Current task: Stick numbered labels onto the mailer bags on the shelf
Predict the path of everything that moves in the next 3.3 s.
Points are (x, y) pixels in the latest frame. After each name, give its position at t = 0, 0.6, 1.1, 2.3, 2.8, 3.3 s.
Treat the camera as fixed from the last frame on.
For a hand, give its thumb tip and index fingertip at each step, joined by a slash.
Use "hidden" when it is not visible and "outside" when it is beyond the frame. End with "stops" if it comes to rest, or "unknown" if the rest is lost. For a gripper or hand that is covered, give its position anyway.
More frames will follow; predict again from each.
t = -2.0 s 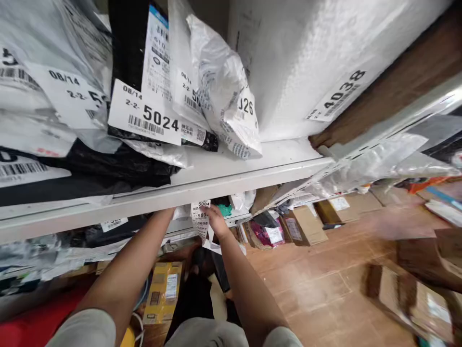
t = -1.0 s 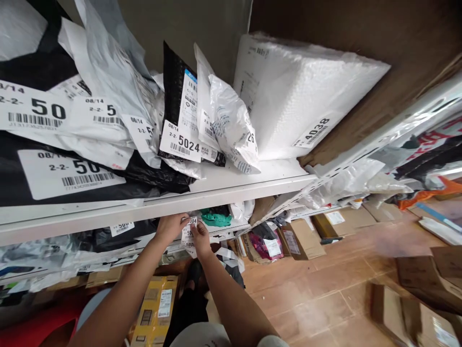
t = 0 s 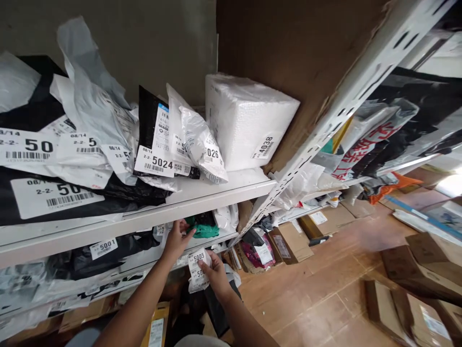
strip of white numbered labels: (198, 271) (196, 251) (194, 248) (207, 259) (209, 241) (222, 234)
white label 5005: (197, 257) (195, 235) stops
left hand: (190, 230)/(184, 227) (188, 231)/(192, 230) (192, 226)/(191, 229) (204, 203)/(207, 201) unknown
right hand: (199, 263)/(200, 260) (198, 233)/(196, 237) unknown

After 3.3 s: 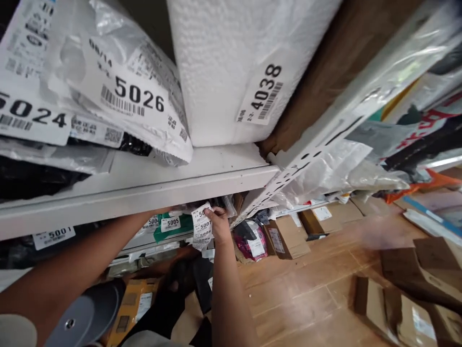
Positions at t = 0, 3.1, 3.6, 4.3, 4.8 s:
strip of white numbered labels: (202, 228) (176, 226) (174, 224) (202, 251) (201, 235)
left hand: (186, 197)/(184, 194) (174, 192)/(178, 185) (180, 198)/(181, 191) (186, 207)/(190, 207) (204, 207)/(199, 207)
right hand: (204, 210)/(209, 216) (185, 211)/(183, 208) (188, 203)/(183, 211) (212, 235)/(210, 241) (206, 215)/(209, 227)

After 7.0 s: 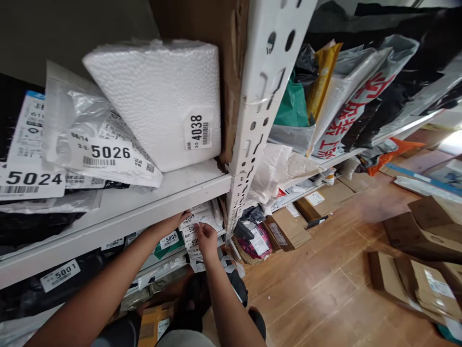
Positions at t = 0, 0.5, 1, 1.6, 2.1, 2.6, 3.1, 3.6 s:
strip of white numbered labels: (193, 244) (202, 259) (212, 251) (207, 240) (206, 236) (204, 234) (203, 236) (203, 238)
left hand: (190, 213)/(188, 214) (194, 212)/(192, 212) (202, 221)/(206, 225) (206, 213)/(207, 216) (203, 217)/(203, 219) stops
right hand: (195, 223)/(193, 228) (210, 236)/(215, 253) (215, 230)/(214, 229) (209, 217)/(210, 228) (207, 220)/(211, 233) (210, 226)/(206, 234) (210, 229)/(208, 240) (211, 230)/(210, 243)

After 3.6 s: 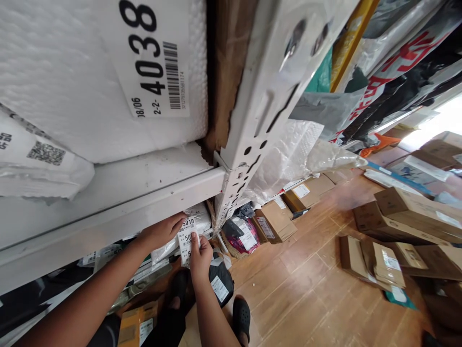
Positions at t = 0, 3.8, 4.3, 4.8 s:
left hand: (184, 219)/(185, 222) outside (124, 283)/(125, 279) (133, 282)/(125, 278)

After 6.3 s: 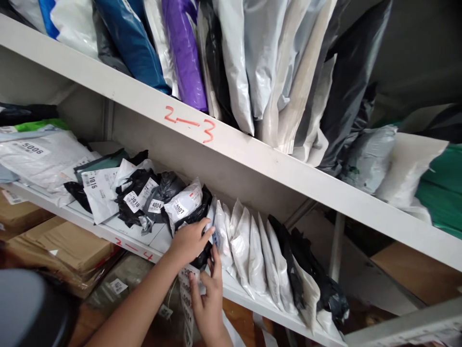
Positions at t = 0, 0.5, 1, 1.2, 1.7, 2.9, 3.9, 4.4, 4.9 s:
strip of white numbered labels: (187, 304) (190, 295) (198, 284) (195, 279) (195, 285) (208, 291) (184, 288) (179, 284) (182, 295)
pale blue-grey mailer bag: (211, 220) (207, 224) (209, 223) (213, 221) (210, 220) (205, 227) (209, 217) stops
white label 5001: hidden (186, 265) (204, 257) (207, 251) (214, 254) hidden (204, 258) (200, 246) (198, 245)
white label 5002: hidden (188, 280) (201, 276) (200, 270) (206, 274) (228, 273) (196, 275) (192, 265) (194, 260)
white label 5003: hidden (190, 293) (197, 289) (192, 283) (196, 286) (214, 291) (186, 290) (183, 281) (189, 275)
left hand: (212, 231)/(214, 226) (199, 230)/(207, 220) (202, 228)/(204, 221) (210, 220)/(215, 207) (196, 231)/(204, 217) (196, 237)/(203, 227) (201, 236)/(206, 238) (203, 248)/(202, 244) (200, 238)/(200, 241)
right hand: (194, 277)/(190, 282) (191, 253)/(191, 261) (211, 250)/(206, 251) (212, 247)/(208, 237) (221, 250)/(221, 234) (236, 251)/(231, 236) (207, 255)/(201, 256) (208, 247)/(200, 262) (198, 255)/(195, 258)

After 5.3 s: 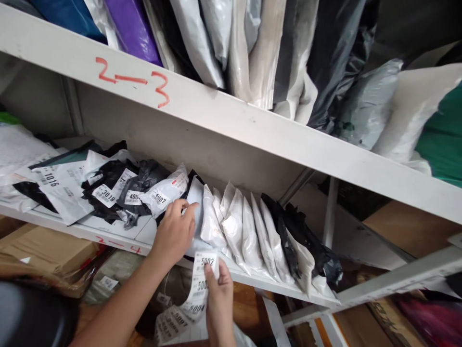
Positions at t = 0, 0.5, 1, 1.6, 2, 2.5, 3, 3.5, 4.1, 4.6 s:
strip of white numbered labels: (196, 294) (195, 279) (196, 293) (203, 278) (192, 271) (194, 283) (207, 289) (197, 272) (189, 268) (195, 274)
white label 5002: (206, 261) (207, 227) (206, 231) hidden hidden hidden hidden hidden hidden (198, 239)
white label 5003: (201, 285) (205, 244) (205, 250) (212, 233) (207, 223) (211, 220) hidden hidden hidden hidden
left hand: (193, 218)/(198, 204) (209, 228)/(208, 224) (204, 227)/(207, 226) (214, 216)/(210, 221) (212, 212)/(209, 217) (214, 217)/(212, 218) (228, 204)/(228, 207) (220, 212)/(224, 216) stops
right hand: (203, 262)/(202, 256) (212, 229)/(212, 247) (209, 245)/(202, 250) (215, 239)/(208, 241) (211, 224)/(203, 229) (216, 231)/(214, 252) (217, 239)/(213, 228) (221, 224)/(218, 223) unknown

